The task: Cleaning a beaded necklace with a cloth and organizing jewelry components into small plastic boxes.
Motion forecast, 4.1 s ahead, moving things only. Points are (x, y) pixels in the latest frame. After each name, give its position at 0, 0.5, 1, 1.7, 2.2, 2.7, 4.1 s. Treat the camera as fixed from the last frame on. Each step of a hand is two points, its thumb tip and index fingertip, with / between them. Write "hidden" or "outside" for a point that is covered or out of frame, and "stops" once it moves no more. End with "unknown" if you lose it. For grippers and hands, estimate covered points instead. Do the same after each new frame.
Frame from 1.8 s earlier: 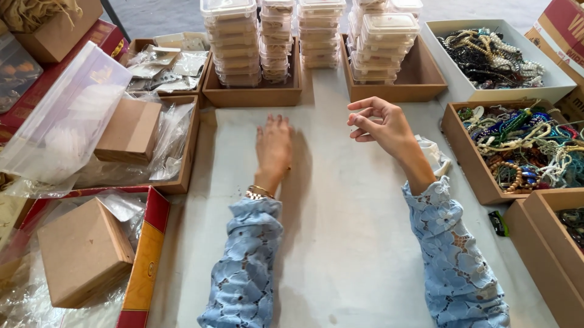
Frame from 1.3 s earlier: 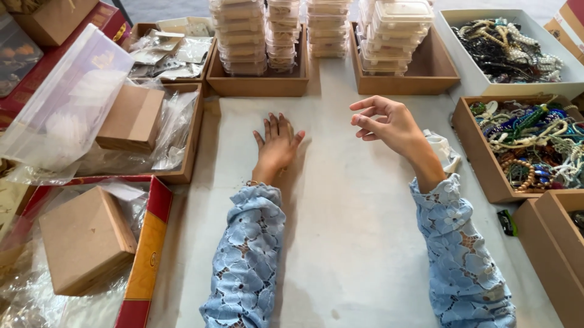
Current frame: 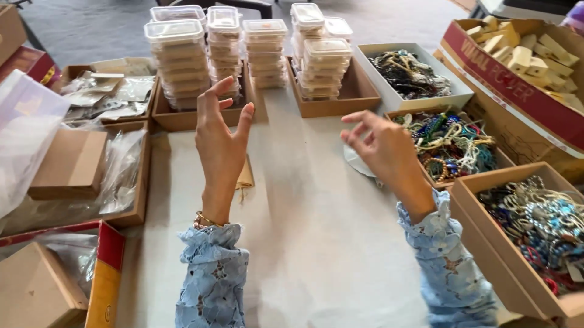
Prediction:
small tan drawstring pouch: (245, 173) (245, 173) (245, 173) (239, 160) (221, 157) (232, 171) (233, 165)
white cleaning cloth: (357, 159) (362, 160) (373, 174) (381, 181) stops
left hand: (253, 107)/(229, 80) (250, 101)/(236, 80) (247, 147)/(203, 116) (243, 161)/(219, 138) (209, 156)/(203, 125) (222, 167)/(221, 160) (232, 156)/(223, 153)
right hand: (343, 135)/(346, 121) (375, 168)/(367, 164) (342, 180)/(350, 156) (300, 202)/(301, 192) stops

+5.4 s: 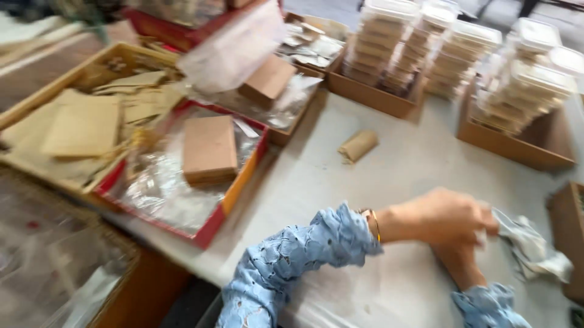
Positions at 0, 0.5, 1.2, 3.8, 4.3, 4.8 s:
clear hinged plastic box: hidden outside outside outside outside (188, 153)
left hand: (477, 244)/(487, 234) (338, 322)/(356, 309) (237, 256)/(240, 232) outside outside (218, 191)/(211, 185)

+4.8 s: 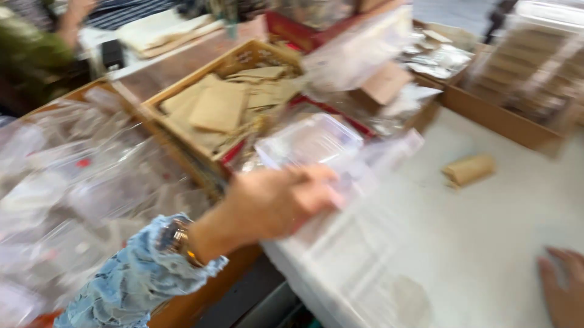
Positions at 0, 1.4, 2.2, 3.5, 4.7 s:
white cleaning cloth: hidden outside outside (544, 245) (538, 249)
clear hinged plastic box: (319, 159) (577, 256) (565, 237) (567, 231) (575, 233)
left hand: (330, 199)/(327, 193) (503, 259)/(529, 239) (530, 264)/(538, 217) (532, 267)/(537, 221) (528, 269)/(534, 216)
right hand: (545, 261)/(553, 259) outside outside (547, 260)/(538, 249) (540, 259)/(534, 247)

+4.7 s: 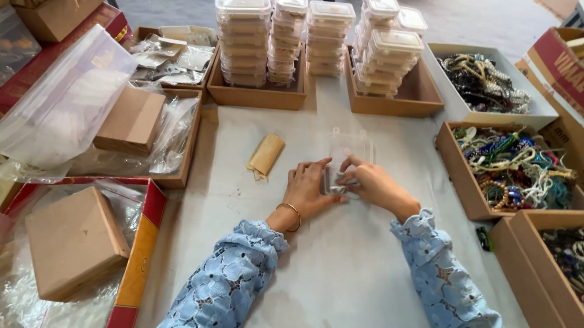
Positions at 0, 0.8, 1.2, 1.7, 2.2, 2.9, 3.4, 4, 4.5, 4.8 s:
white cleaning cloth: (339, 187) (355, 196) (337, 191) (337, 187) (356, 182) (352, 193) (336, 186) (356, 189) (342, 193) (330, 185)
right hand: (346, 189)/(339, 183) (364, 190)/(354, 191) (342, 188)/(334, 185) (342, 184)/(336, 178) (355, 182)/(356, 175) (356, 189)/(350, 188) (341, 186)/(333, 180) (365, 183)/(359, 184) (349, 197)/(345, 191) (336, 185)/(328, 180)

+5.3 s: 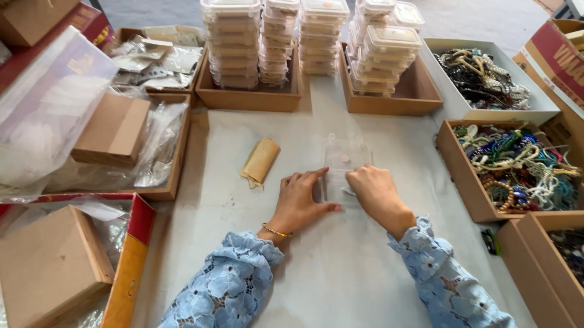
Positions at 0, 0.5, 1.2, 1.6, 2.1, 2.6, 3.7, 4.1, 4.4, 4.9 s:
white cleaning cloth: (350, 191) (354, 200) (326, 188) (348, 180) (367, 214) (364, 209) (326, 183) (351, 188) (329, 194) (335, 178)
right hand: (360, 186)/(356, 184) (364, 192)/(359, 192) (334, 191)/(326, 180) (363, 187)/(360, 185) (352, 188)/(351, 185) (338, 195)/(331, 192) (330, 182)/(330, 177) (360, 187)/(358, 183) (336, 193)/(333, 190) (347, 178)/(344, 178)

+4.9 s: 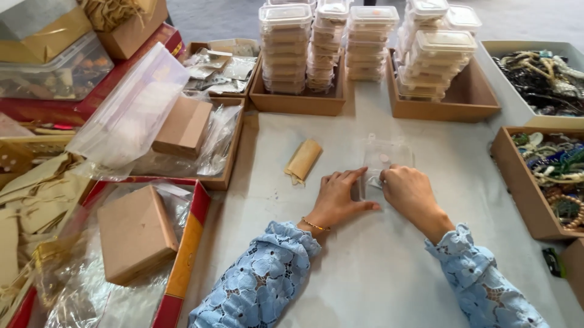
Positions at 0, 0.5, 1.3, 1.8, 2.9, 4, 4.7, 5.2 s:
white cleaning cloth: (375, 181) (364, 192) (365, 194) (395, 190) (390, 186) (407, 199) (459, 182) (459, 182)
clear hinged plastic box: (385, 168) (386, 169) (385, 167) (384, 175) stops
left hand: (379, 210)/(365, 168) (378, 212)/(365, 169) (379, 212)/(365, 169) (379, 212)/(364, 169) (380, 211)/(365, 169) (378, 212)/(364, 169) (380, 215)/(364, 164) (300, 59)/(253, 12)
right hand: (388, 182)/(384, 181) (371, 193)/(366, 190) (371, 192)/(366, 188) (405, 189)/(400, 185) (400, 183)/(396, 181) (408, 189)/(401, 192) (386, 189)/(383, 168) (385, 187)/(382, 168)

